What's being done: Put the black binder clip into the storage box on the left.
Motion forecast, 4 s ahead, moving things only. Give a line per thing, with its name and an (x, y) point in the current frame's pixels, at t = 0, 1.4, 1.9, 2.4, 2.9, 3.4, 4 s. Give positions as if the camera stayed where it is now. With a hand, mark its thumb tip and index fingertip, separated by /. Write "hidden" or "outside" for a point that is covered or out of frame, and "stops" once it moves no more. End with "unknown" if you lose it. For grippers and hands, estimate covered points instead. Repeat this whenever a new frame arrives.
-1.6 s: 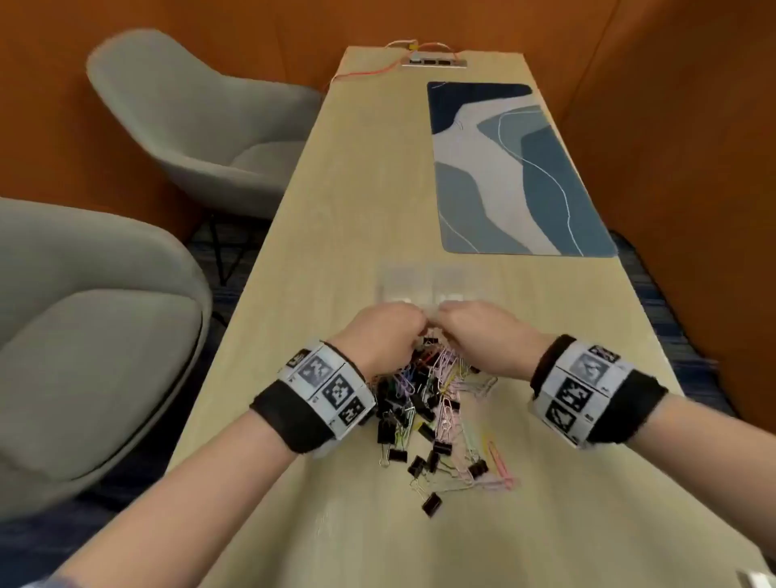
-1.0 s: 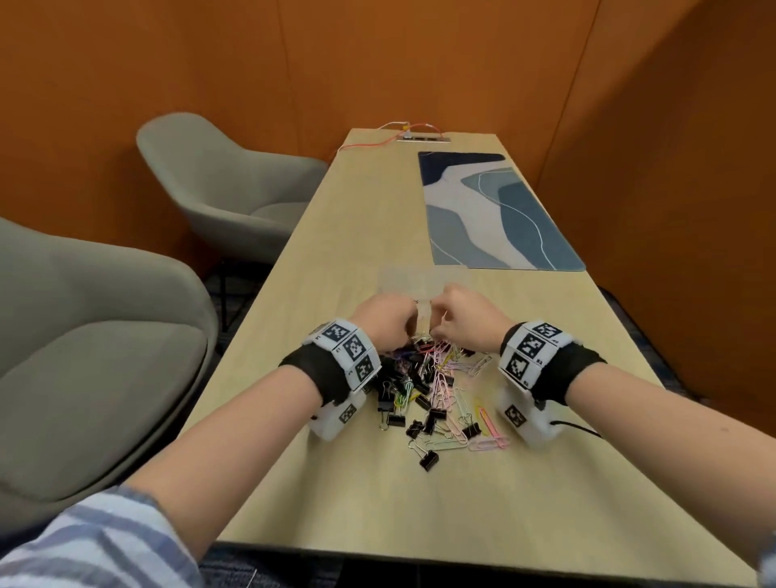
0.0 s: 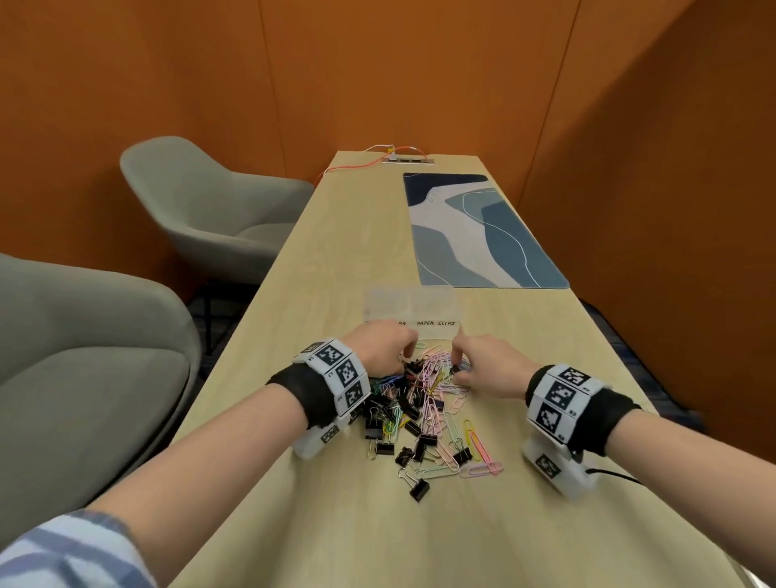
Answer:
black binder clip: hidden hidden (434, 350) (398, 298) (389, 312) stops
left hand: (405, 364)/(409, 352) (388, 368)/(381, 355) (388, 370)/(377, 361) (384, 290)/(371, 293) (390, 285)/(396, 291) (381, 361)/(385, 349) (386, 348)/(396, 331)
right hand: (452, 376)/(455, 364) (451, 348)/(447, 348) (439, 337)/(418, 339) (407, 294)/(396, 290) (419, 337)/(405, 342) (419, 359)/(408, 367) (423, 346)/(418, 356)

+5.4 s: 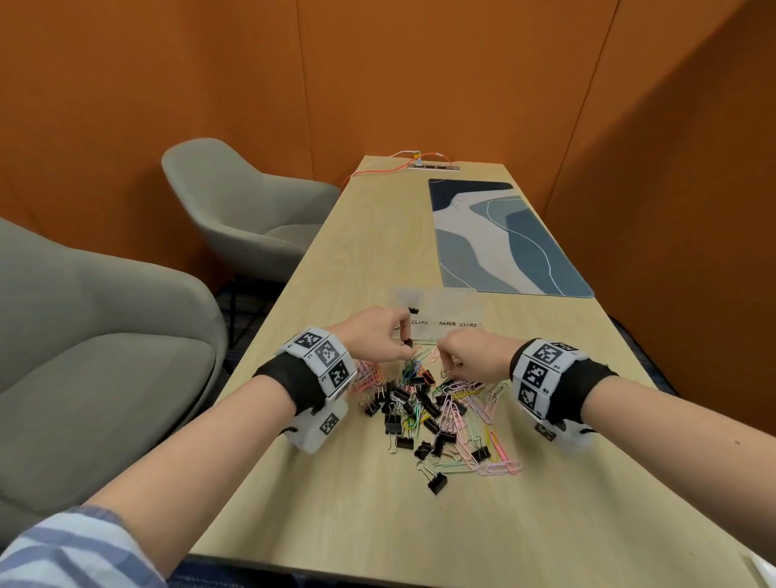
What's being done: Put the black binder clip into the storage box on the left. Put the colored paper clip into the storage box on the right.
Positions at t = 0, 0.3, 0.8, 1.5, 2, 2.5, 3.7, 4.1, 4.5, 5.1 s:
black binder clip: (407, 343) (403, 328) (396, 305) (395, 310) (395, 310) (395, 310) (395, 310) (395, 310) hidden hidden
black binder clip: hidden (443, 316) (413, 307) hidden hidden hidden hidden hidden hidden hidden
black binder clip: hidden hidden hidden hidden hidden hidden (455, 369) (433, 298) hidden hidden
black binder clip: hidden hidden hidden hidden hidden hidden hidden (424, 376) (416, 355) (413, 309)
left hand: (411, 351)/(406, 339) (415, 296)/(400, 293) (401, 291)/(408, 296) (418, 377)/(416, 357) (385, 355)/(402, 348) (406, 379)/(413, 365) (423, 391)/(428, 379) (420, 383)/(422, 374) (418, 361)/(415, 349) (408, 300)/(408, 285)
right hand: (452, 366)/(449, 367) (432, 304)/(442, 307) (413, 301)/(414, 300) (434, 376)/(420, 372) (446, 363)/(431, 365) (428, 395)/(425, 380) (449, 378)/(448, 375) (437, 308)/(438, 306) (443, 290)/(431, 292) (485, 387)/(471, 373)

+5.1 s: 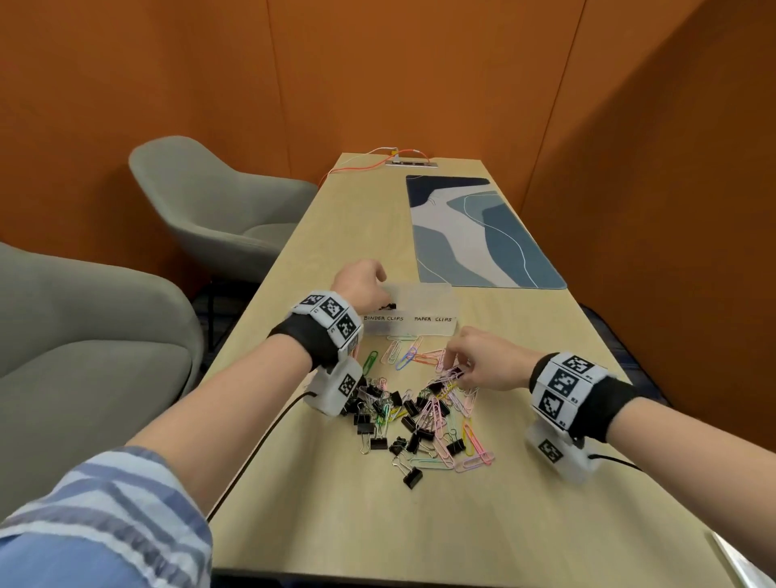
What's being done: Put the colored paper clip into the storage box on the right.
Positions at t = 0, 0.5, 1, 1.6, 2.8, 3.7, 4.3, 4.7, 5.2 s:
black binder clip: hidden hidden hidden (462, 379) (460, 385) (431, 314) hidden hidden hidden
left hand: (383, 296)/(383, 282) (439, 374)/(429, 358) (429, 393)/(428, 379) (411, 391)/(428, 379) (435, 377)/(410, 378) (388, 299)/(383, 300) (363, 375)/(369, 368) (358, 391)/(370, 377) (357, 366)/(368, 361)
right hand: (460, 380)/(446, 367) (462, 368)/(440, 352) (453, 381)/(451, 372) (455, 397)/(443, 395) (454, 394)/(437, 386) (436, 320)/(427, 318) (391, 320)/(381, 322) (397, 393)/(381, 391) (394, 377)/(369, 370)

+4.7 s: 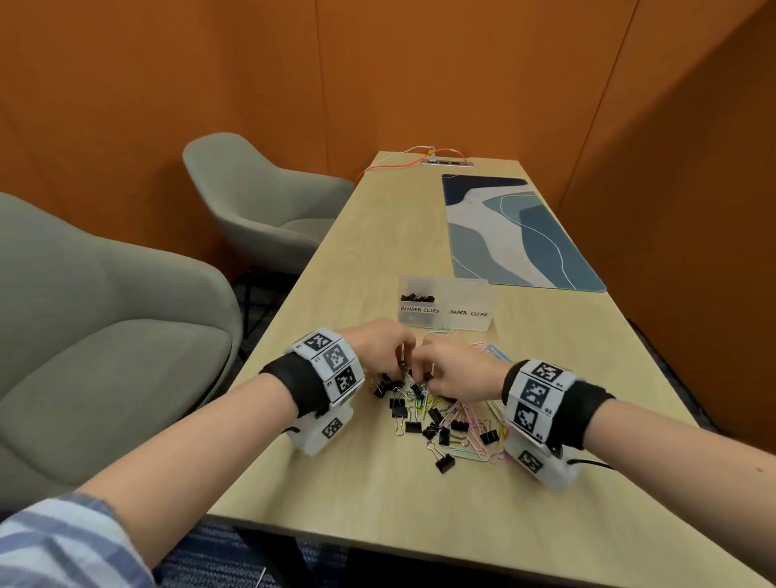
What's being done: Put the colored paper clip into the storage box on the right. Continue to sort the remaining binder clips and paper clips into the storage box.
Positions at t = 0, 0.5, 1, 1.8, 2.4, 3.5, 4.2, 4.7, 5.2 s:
left hand: (394, 377)/(406, 365) (394, 353)/(404, 349) (386, 378)/(399, 374) (390, 343)/(403, 336) (388, 329)/(402, 321) (393, 374)/(400, 360) (389, 396)/(396, 383) (402, 404)/(408, 388) (401, 402)/(413, 386)
right hand: (433, 380)/(417, 379) (430, 366)/(405, 358) (421, 365)/(419, 362) (427, 289)/(426, 280) (415, 357)/(410, 354) (421, 362)/(410, 362) (454, 394)/(442, 391) (463, 389)/(462, 381) (465, 421)/(449, 420)

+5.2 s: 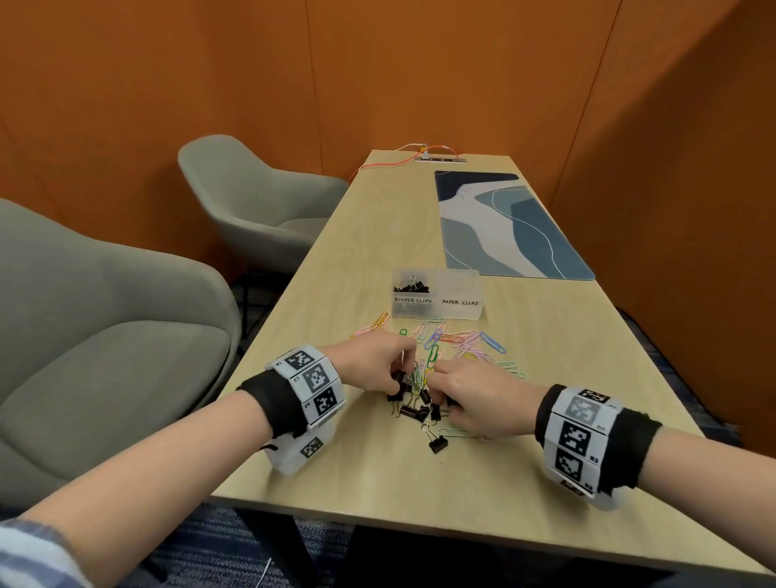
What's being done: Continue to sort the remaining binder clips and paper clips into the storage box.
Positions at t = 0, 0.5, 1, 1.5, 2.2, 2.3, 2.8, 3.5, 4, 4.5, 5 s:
black binder clip: (450, 400) (459, 374) (444, 287) hidden hidden hidden hidden hidden hidden hidden hidden
black binder clip: (396, 379) (399, 382) (399, 388) (397, 384) (407, 273) (414, 264) hidden hidden hidden hidden hidden
black binder clip: (477, 403) (477, 403) (477, 403) (477, 403) (472, 343) (469, 336) (432, 268) hidden hidden hidden hidden
black binder clip: hidden hidden hidden hidden (386, 417) (386, 417) (386, 417) (390, 392) (394, 375) (393, 356) hidden
black binder clip: hidden hidden hidden hidden (406, 383) (406, 383) (406, 383) (409, 381) (442, 351) (453, 375) hidden
black binder clip: hidden hidden hidden hidden (427, 397) (427, 397) (427, 397) (427, 397) (427, 397) (427, 397) (436, 380)
left hand: (395, 387)/(407, 371) (401, 396)/(404, 372) (397, 399)/(407, 379) (393, 395)/(405, 378) (410, 285)/(404, 273) (412, 278)/(409, 267) (399, 280)/(409, 284) (390, 425)/(397, 400) (393, 392)/(408, 378) (396, 366)/(415, 359) (407, 409)/(425, 388)
right hand: (457, 402)/(441, 402) (455, 381)/(440, 384) (450, 280)/(438, 281) (450, 340)/(445, 344) (478, 341)/(464, 348) (478, 338)/(463, 343) (446, 269)/(428, 273) (413, 369)/(407, 370) (446, 347)/(443, 343) (441, 386)/(439, 389) (433, 392)/(426, 386)

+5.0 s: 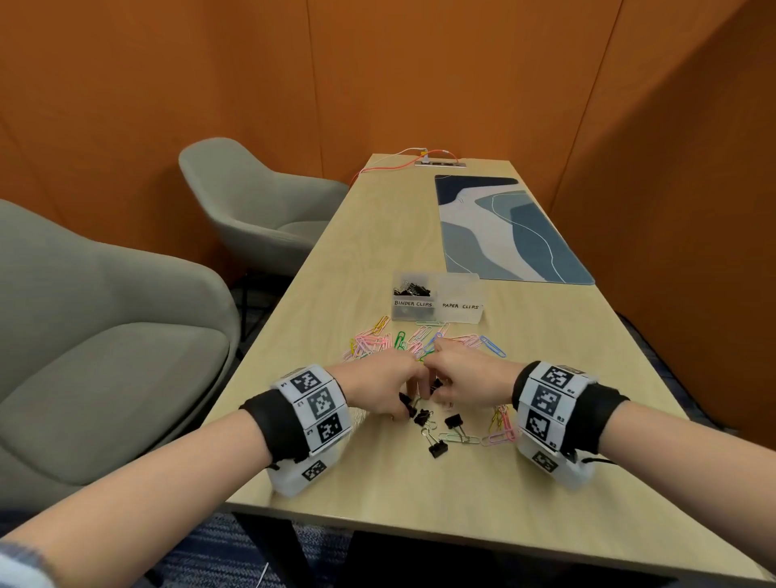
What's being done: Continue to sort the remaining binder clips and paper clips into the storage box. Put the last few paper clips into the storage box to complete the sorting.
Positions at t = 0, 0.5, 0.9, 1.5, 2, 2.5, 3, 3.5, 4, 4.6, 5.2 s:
black binder clip: (438, 449) (438, 449) (438, 449) (439, 449) (421, 425) (404, 403) (404, 408) hidden hidden hidden hidden
black binder clip: (407, 404) (409, 366) hidden hidden hidden hidden hidden hidden hidden hidden hidden
black binder clip: (436, 384) (446, 348) (435, 283) hidden hidden hidden hidden hidden hidden hidden hidden
black binder clip: (453, 421) (453, 421) (453, 421) (453, 421) (465, 387) (441, 282) hidden hidden hidden hidden hidden
black binder clip: (421, 417) (421, 417) (421, 417) (421, 417) (413, 401) hidden hidden hidden hidden hidden hidden
pale purple paper clip: hidden hidden hidden hidden hidden hidden hidden hidden (470, 361) (451, 277) (452, 291)
yellow-orange paper clip: (380, 324) (380, 324) (380, 324) (380, 324) (380, 324) (380, 324) (380, 324) hidden hidden hidden (424, 311)
left hand: (407, 413)/(425, 392) (411, 377)/(418, 369) (409, 276)/(414, 269) (437, 445)/(439, 407) (420, 419)/(422, 408) (408, 389)/(415, 383) (405, 415)/(413, 405) (419, 283)/(420, 274) (383, 316)/(370, 311) (390, 338)/(389, 323) (410, 322)/(414, 310)
right hand: (433, 395)/(427, 390) (448, 355)/(442, 348) (437, 286)/(436, 282) (461, 397)/(453, 391) (456, 407)/(456, 406) (449, 289)/(441, 285) (468, 334)/(461, 333) (458, 378)/(450, 341) (480, 359)/(467, 362) (466, 281)/(456, 285) (429, 364)/(420, 331)

